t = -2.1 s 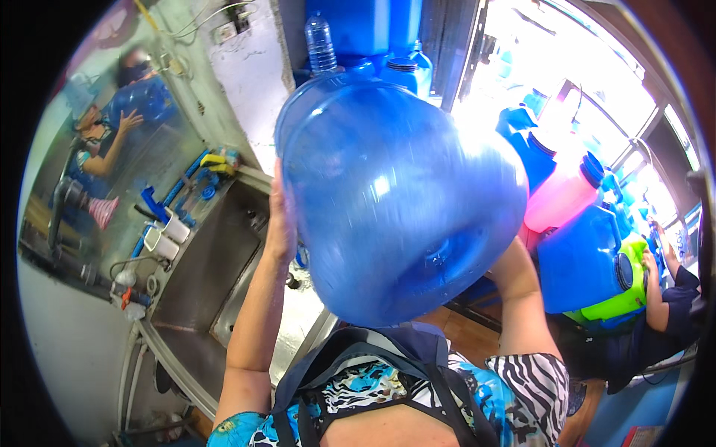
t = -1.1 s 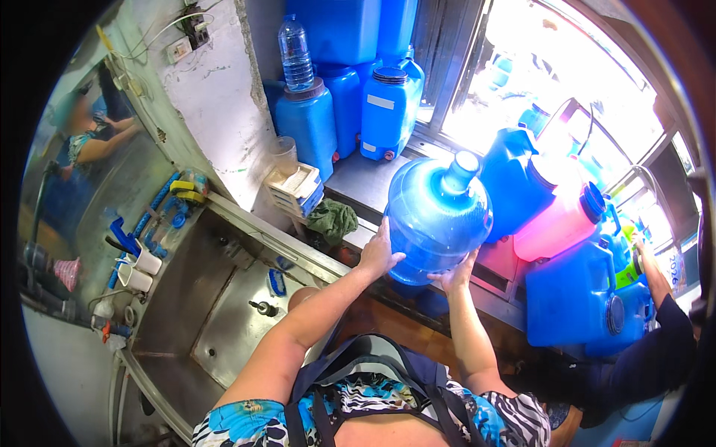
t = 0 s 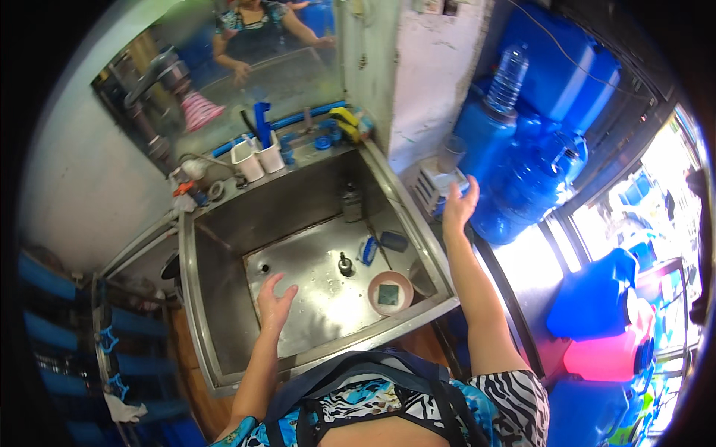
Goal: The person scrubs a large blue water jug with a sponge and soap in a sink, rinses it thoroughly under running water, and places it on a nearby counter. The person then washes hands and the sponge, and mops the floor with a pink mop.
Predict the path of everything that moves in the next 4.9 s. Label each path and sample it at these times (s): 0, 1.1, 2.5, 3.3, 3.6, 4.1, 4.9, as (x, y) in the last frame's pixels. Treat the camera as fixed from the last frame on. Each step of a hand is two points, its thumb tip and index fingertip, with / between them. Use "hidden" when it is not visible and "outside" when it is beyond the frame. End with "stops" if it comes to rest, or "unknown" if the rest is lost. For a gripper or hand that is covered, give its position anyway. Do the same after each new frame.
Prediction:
small blue jug cap: hidden (304, 178) (279, 228) (298, 222) (305, 219) hidden hidden
left hand: (294, 288)/(281, 275) (202, 211)/(195, 199) (259, 218)/(272, 212) (180, 189)/(192, 190) (190, 182)/(188, 195) (307, 167)/(304, 161) (292, 123)/(289, 126)
right hand: (453, 185)/(468, 177) (307, 188)/(307, 183) (271, 212)/(273, 211) (252, 209)/(253, 205) (304, 199)/(294, 216) (342, 265)/(344, 262) (342, 269)/(343, 265)

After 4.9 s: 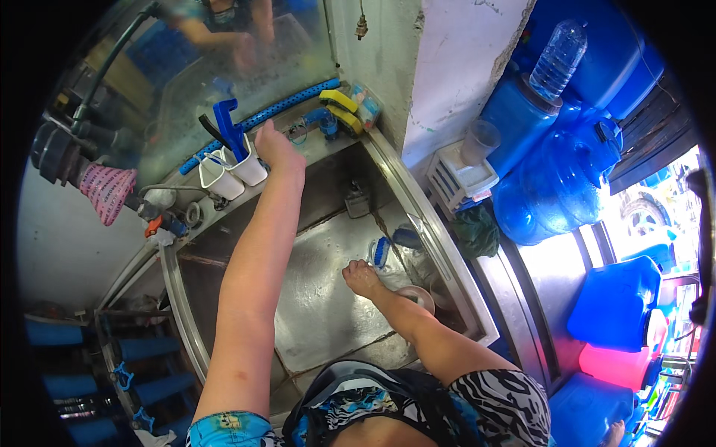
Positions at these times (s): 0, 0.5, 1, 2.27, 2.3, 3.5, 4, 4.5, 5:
small blue jug cap: hidden (348, 261) (591, 193) hidden hidden hidden hidden hidden hidden
dark green cloth: (475, 231) (475, 231) (475, 231) (475, 231) (485, 227) (548, 329) (236, 343) (230, 297) (218, 332)
left hand: (269, 120)/(266, 122) (316, 129)/(311, 126) (304, 260)/(300, 253) (311, 295)/(305, 287) (314, 297)/(308, 289) (218, 243)/(206, 233) (183, 221)/(172, 208) (256, 251)/(265, 251) (229, 258)/(230, 263)
right hand: (352, 278)/(353, 272) (339, 268)/(346, 256) (582, 201)/(588, 184) (455, 245)/(462, 222) (453, 247)/(461, 222) (588, 310)/(578, 285) (284, 250)/(274, 259) (254, 234)/(246, 250) (293, 280)/(291, 255)

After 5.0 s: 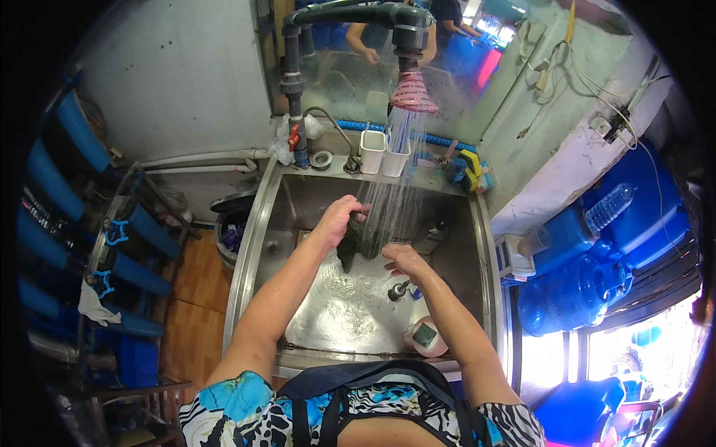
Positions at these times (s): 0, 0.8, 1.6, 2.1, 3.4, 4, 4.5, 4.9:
dark green cloth: (351, 238) (352, 247) (366, 244) (367, 245) (362, 251) (385, 235) (370, 243) (362, 232)
left hand: (359, 205)/(358, 208) (361, 271)/(354, 252) (355, 229)/(360, 217) (355, 226)/(365, 228) (364, 269)/(345, 239) (367, 254)/(365, 245) (357, 229)/(361, 222) (343, 209)/(354, 211)
right hand: (379, 256)/(382, 240) (371, 209)/(365, 202) (387, 224)/(372, 225) (360, 225)/(372, 232) (371, 227)/(374, 210) (412, 226)/(415, 216) (387, 231)/(377, 230) (379, 229)/(372, 229)

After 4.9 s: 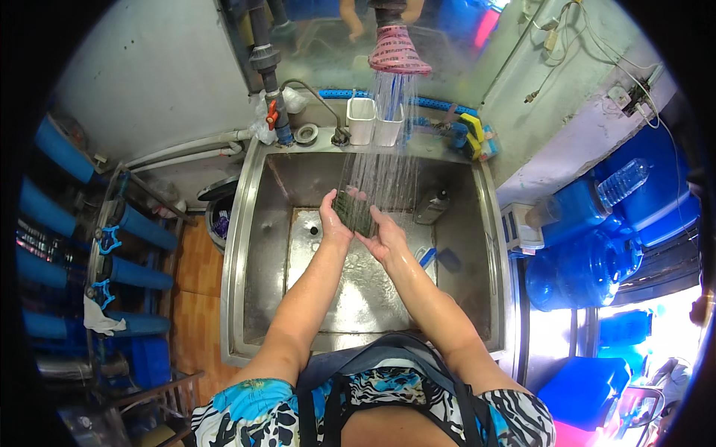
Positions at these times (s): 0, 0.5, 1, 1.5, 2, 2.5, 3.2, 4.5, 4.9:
dark green cloth: (355, 211) (351, 205) (349, 245) (347, 280) (346, 309) (533, 271) (506, 268) hidden hidden
left hand: (333, 187)/(346, 188) (357, 191)/(357, 195) (348, 198)/(364, 207) (399, 286)/(380, 294) (397, 302)/(380, 306) (369, 202)/(368, 211) (345, 238)/(347, 244) (294, 114)/(273, 127) (302, 120)/(266, 122)
right hand: (374, 207)/(367, 206) (377, 176)/(372, 177) (324, 241)/(338, 240) (329, 324)/(337, 318) (354, 331)/(350, 326) (538, 280)/(561, 265) (508, 268)/(516, 269) (381, 195)/(371, 214) (361, 285)/(371, 291)

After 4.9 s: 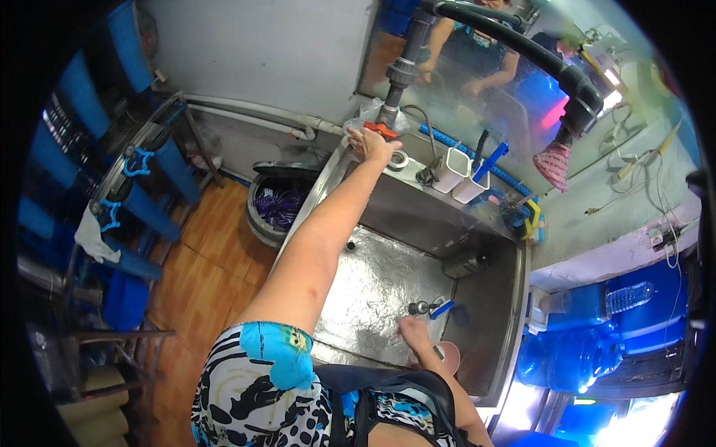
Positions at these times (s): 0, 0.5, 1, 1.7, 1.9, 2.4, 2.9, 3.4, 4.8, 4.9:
pile of purple plastic scraps: (279, 208) (279, 208) (279, 208) (279, 208) (279, 208) (279, 208) (279, 208) (279, 208) (282, 245) (282, 244)
left hand: (400, 145)/(364, 129) (237, 265)/(219, 246) outside (193, 408)/(192, 412) (183, 388)/(178, 387) (172, 333)/(167, 321) (186, 274)/(188, 263) (196, 230)/(201, 223) (216, 242)/(219, 234) (217, 241)/(220, 233)
right hand: (393, 317)/(397, 324) (412, 329)/(391, 307) (344, 293)/(346, 265) (237, 271)/(250, 254) (252, 259)/(267, 251) (305, 252)/(308, 255) (333, 215)/(342, 232) (341, 245)/(340, 249) (279, 242)/(289, 244) (279, 242)/(289, 243)

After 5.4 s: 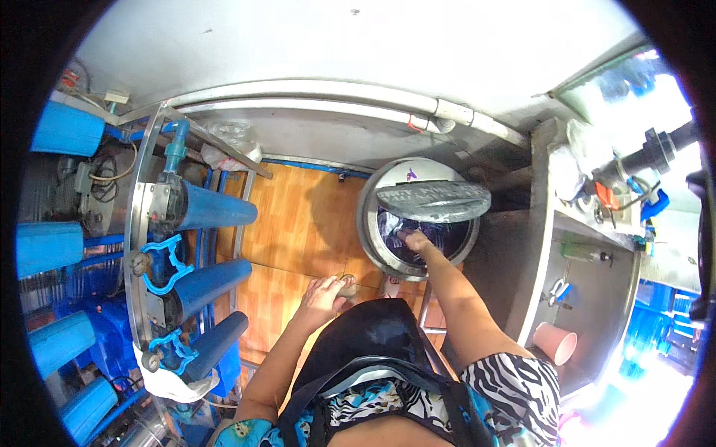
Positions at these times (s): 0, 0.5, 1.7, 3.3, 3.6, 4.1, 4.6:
red valve handle: (605, 194) (605, 194) (605, 194) (590, 174) (595, 179) (587, 172) (611, 205)
left hand: (344, 301)/(342, 282) (333, 307)/(334, 288) (463, 360)/(475, 343) (600, 139)/(583, 151) (599, 158)/(579, 161) (591, 172)/(566, 158) (605, 273)/(591, 230)
right hand: (394, 238)/(397, 232) (411, 233)/(412, 229) (645, 297)/(642, 271) (661, 302)/(656, 302) (596, 307)/(594, 301) (500, 360)/(506, 349) (509, 413)/(535, 405)

